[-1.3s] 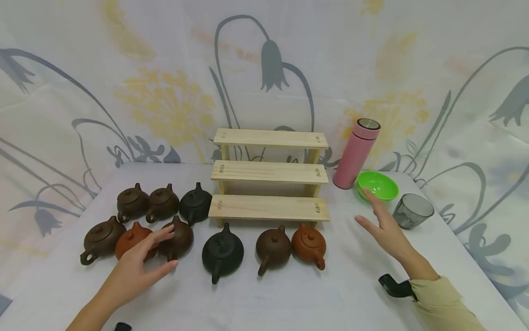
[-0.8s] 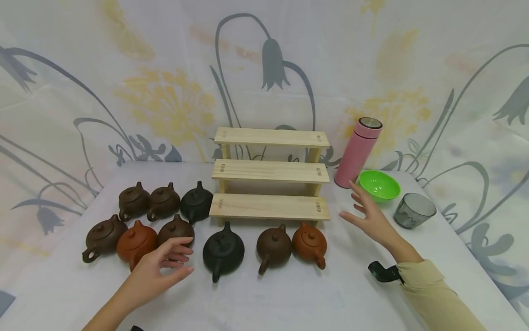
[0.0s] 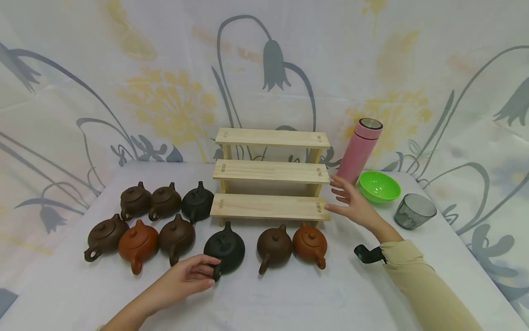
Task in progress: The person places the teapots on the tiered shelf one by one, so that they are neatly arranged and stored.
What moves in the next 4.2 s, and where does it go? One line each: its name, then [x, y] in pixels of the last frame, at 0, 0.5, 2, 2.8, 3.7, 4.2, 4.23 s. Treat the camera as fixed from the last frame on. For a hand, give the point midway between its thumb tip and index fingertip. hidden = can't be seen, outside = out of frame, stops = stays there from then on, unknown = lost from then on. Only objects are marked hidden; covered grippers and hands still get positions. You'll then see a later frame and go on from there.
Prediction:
black clay teapot: [224, 251] [224, 251] [226, 185] [229, 144] [237, 129] stops
left hand: [221, 270] [224, 267] [223, 199] [228, 152] [238, 134] stops

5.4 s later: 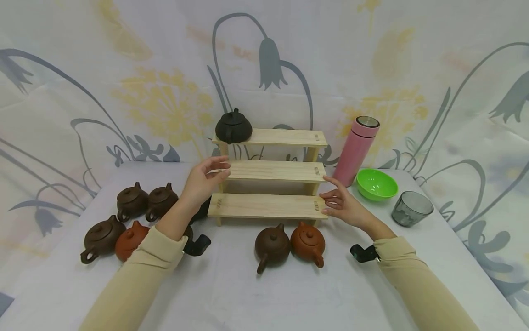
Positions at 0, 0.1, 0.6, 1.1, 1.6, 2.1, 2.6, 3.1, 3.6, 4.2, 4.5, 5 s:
brown clay teapot: [272, 246] [272, 246] [272, 246] [272, 246] [272, 246] [273, 245] [275, 242] [272, 200] [273, 161] [271, 140] [270, 134] [268, 127]
left hand: [232, 164] [232, 171] [241, 208] [254, 243] [265, 265] [269, 263] [271, 260] [268, 218] [273, 175] [274, 151] [275, 144] [274, 134]

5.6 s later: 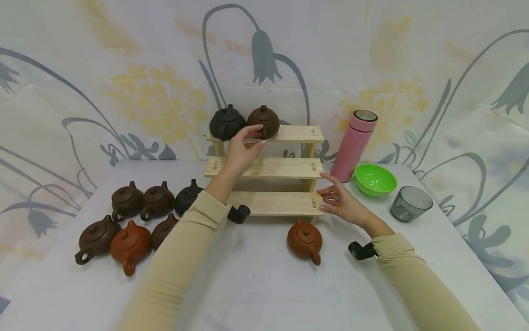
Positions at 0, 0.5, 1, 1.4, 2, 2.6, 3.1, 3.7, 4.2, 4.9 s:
red-orange clay teapot: [304, 240] [304, 240] [304, 240] [304, 240] [304, 240] [297, 237] [301, 212] [306, 155] [300, 136] [297, 125]
left hand: [267, 135] [268, 166] [290, 213] [309, 250] [317, 261] [301, 249] [304, 231] [310, 174] [307, 148] [307, 132]

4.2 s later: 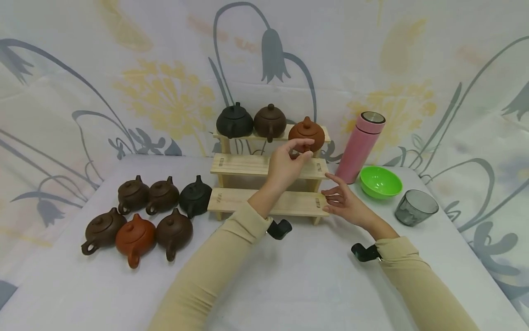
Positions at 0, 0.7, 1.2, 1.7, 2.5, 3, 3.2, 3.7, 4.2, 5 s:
red-orange clay teapot: [307, 136] [304, 125] stops
brown clay teapot: [174, 232] [174, 232] [174, 232] [174, 232] [174, 232] [174, 232] [174, 230] [175, 231] [184, 218] [252, 186]
left hand: [314, 148] [314, 132] [306, 135] [274, 162] [188, 208] [176, 246] [177, 249] [176, 246] [184, 234] [249, 200]

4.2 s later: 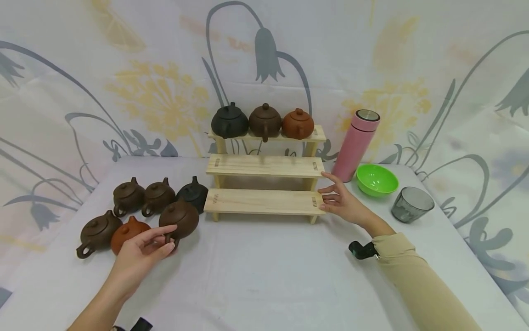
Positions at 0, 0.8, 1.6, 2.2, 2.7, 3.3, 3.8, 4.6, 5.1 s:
brown clay teapot: [179, 220] [247, 186] [286, 166] [297, 162] stops
left hand: [180, 235] [245, 200] [288, 178] [302, 173] [309, 172] [293, 174] [261, 176] [204, 190] [193, 202]

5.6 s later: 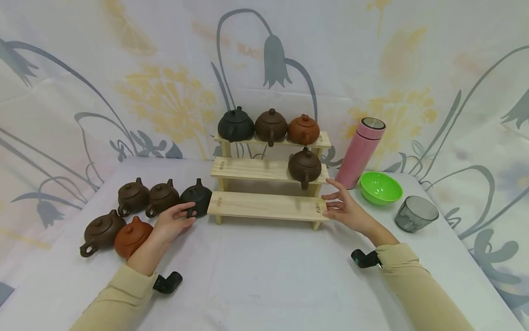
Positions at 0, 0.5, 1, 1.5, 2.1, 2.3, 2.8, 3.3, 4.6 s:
black clay teapot: [196, 200] [197, 200] [193, 187] [193, 180] [227, 173] [238, 172] [256, 171] [267, 169] [268, 168]
left hand: [198, 212] [197, 208] [193, 199] [193, 192] [224, 186] [235, 185] [255, 182] [268, 180] [220, 182]

